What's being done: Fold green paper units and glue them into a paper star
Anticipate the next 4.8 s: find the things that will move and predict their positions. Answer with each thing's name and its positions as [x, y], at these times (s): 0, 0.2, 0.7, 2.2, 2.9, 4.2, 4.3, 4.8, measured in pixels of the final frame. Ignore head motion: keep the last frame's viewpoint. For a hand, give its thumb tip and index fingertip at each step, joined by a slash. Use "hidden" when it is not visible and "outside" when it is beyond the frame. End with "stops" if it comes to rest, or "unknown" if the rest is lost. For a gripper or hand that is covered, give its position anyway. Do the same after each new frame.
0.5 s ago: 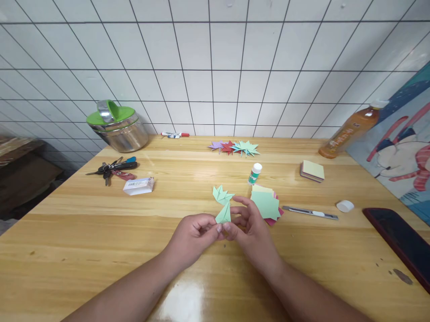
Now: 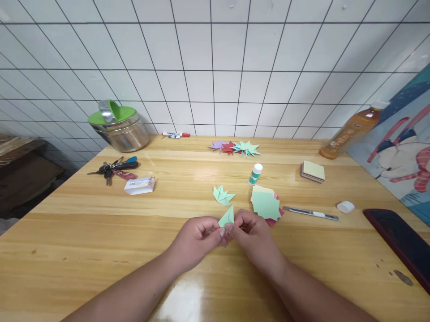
folded green paper unit: [227, 217] [226, 218] [228, 225] [226, 224] [221, 220] [219, 215] stops
left hand: [227, 230]/[226, 241] [227, 229]/[224, 234] [229, 234]/[222, 244] [223, 228]/[224, 233] [219, 223]/[221, 223] [223, 221]/[221, 219] [222, 219]/[220, 217] [227, 231]/[230, 227]
right hand: [227, 224]/[238, 233] [226, 225]/[235, 234] [224, 228]/[235, 235] [223, 236]/[226, 227] [231, 226]/[226, 232] [228, 225]/[225, 226] stops

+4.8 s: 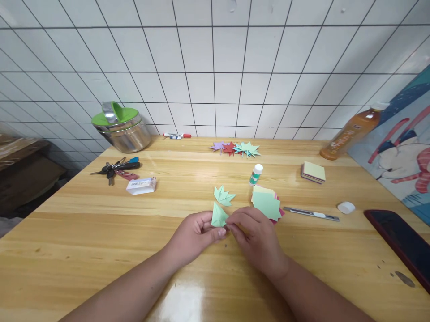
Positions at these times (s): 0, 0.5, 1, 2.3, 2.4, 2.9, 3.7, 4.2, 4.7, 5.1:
left hand: [228, 230]/[230, 227] [226, 228]/[229, 227] [228, 228]/[230, 226] [227, 231]/[226, 235] [226, 230]/[226, 233] [228, 228]/[227, 233] [227, 227]/[229, 234] [230, 229]/[229, 241] [224, 225]/[228, 234] [226, 228]/[227, 231]
right hand: [231, 224]/[227, 226] [230, 224]/[224, 226] [232, 224]/[225, 217] [227, 227]/[232, 230] [226, 228]/[229, 225] [228, 225]/[230, 230] [229, 226]/[226, 222] [234, 228]/[235, 231] [231, 228]/[223, 226] [229, 227]/[224, 216]

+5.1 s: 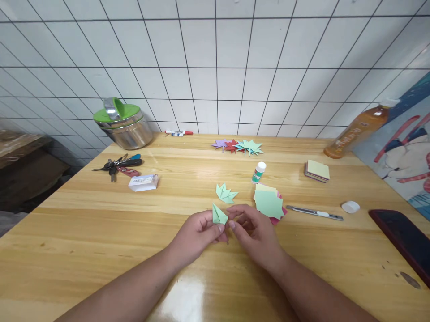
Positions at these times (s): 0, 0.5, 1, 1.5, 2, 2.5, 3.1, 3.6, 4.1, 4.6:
folded green paper unit: [219, 215] [226, 215] [227, 221] [225, 218] [223, 212] [225, 214] [230, 219] [230, 223] [229, 222] [228, 216]
left hand: [228, 225]/[230, 229] [232, 231]/[230, 231] [232, 233]/[230, 241] [229, 229]/[224, 239] [228, 223]/[223, 233] [230, 225]/[226, 234] [228, 225]/[224, 233] [227, 225]/[223, 235] [225, 224]/[222, 232] [223, 217]/[219, 226]
right hand: [231, 224]/[226, 213] [229, 219]/[235, 226] [232, 219]/[235, 229] [229, 220]/[231, 224] [231, 216]/[229, 222] [228, 219]/[232, 226] [227, 221]/[237, 227] [229, 221]/[234, 222] stops

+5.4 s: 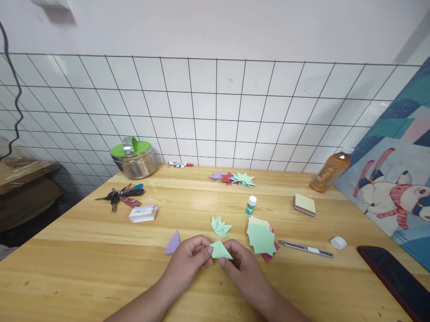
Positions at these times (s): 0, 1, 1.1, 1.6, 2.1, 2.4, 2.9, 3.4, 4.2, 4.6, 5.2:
folded green paper unit: [220, 250] [220, 262] [217, 259] [220, 256] [223, 260] [223, 262] [231, 256] [231, 261] stops
folded purple paper unit: [173, 243] [173, 243] [173, 243] [175, 247] [191, 231] [193, 226] [195, 234] [212, 255] [217, 250] [216, 251] [268, 216]
left hand: [215, 246]/[212, 254] [218, 262]/[216, 271] [216, 257]/[215, 267] [173, 260]/[184, 242] [188, 230]/[185, 230] [190, 228]/[190, 228] [194, 232]/[193, 235] [213, 254]/[206, 259] [214, 258]/[209, 260] [213, 255]/[206, 258] [212, 248]/[210, 254]
right hand: [221, 259]/[219, 260] [235, 263]/[226, 249] [233, 263]/[225, 249] [224, 253]/[225, 254] [225, 255]/[224, 254] [225, 255]/[223, 254] [227, 254]/[224, 232] [223, 258]/[218, 252] [230, 244]/[224, 252] [230, 244]/[223, 247] [274, 223]/[270, 219]

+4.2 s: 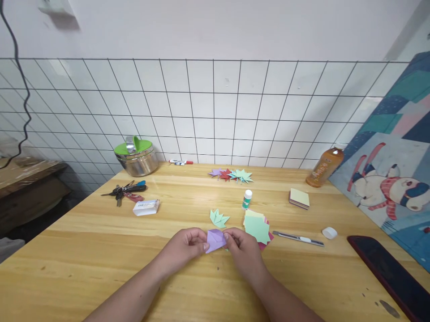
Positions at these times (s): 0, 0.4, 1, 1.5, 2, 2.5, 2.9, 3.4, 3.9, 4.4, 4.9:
folded green paper unit: [223, 241] [223, 241] [223, 241] [223, 241] [220, 234] [219, 229] [212, 227] [213, 231] [212, 236] [213, 240] [210, 237]
folded purple paper unit: [215, 240] [214, 240] [263, 208] [303, 217] stops
left hand: [212, 246]/[207, 248] [210, 243]/[204, 246] [210, 237]/[208, 243] [210, 235]/[207, 242] [210, 236]/[208, 241] [220, 249]/[229, 251] [214, 243]/[215, 256] [214, 244]/[215, 256] [212, 250]/[212, 259] [214, 253]/[214, 263] [211, 245]/[210, 252]
right hand: [226, 233]/[221, 241] [226, 233]/[220, 237] [267, 214]/[264, 211] [225, 240]/[223, 235] [224, 244]/[224, 241] [229, 249]/[225, 245] [228, 252]/[218, 238] [221, 242]/[219, 249] [218, 248]/[214, 240] [218, 255]/[213, 246] [221, 247]/[216, 250]

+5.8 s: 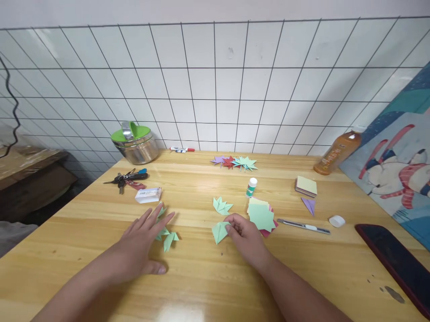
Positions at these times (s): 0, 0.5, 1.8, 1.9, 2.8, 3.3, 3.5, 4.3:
bunch of folded green paper units: [165, 233] [166, 223] [152, 241] [156, 237] [164, 212] stops
left hand: [159, 261]/[172, 213] [171, 224]/[173, 219] [156, 238]/[154, 235] [161, 234]/[159, 232] [165, 207]/[167, 197] [167, 226]/[170, 199] [170, 220]/[171, 199] [177, 213]/[174, 210]

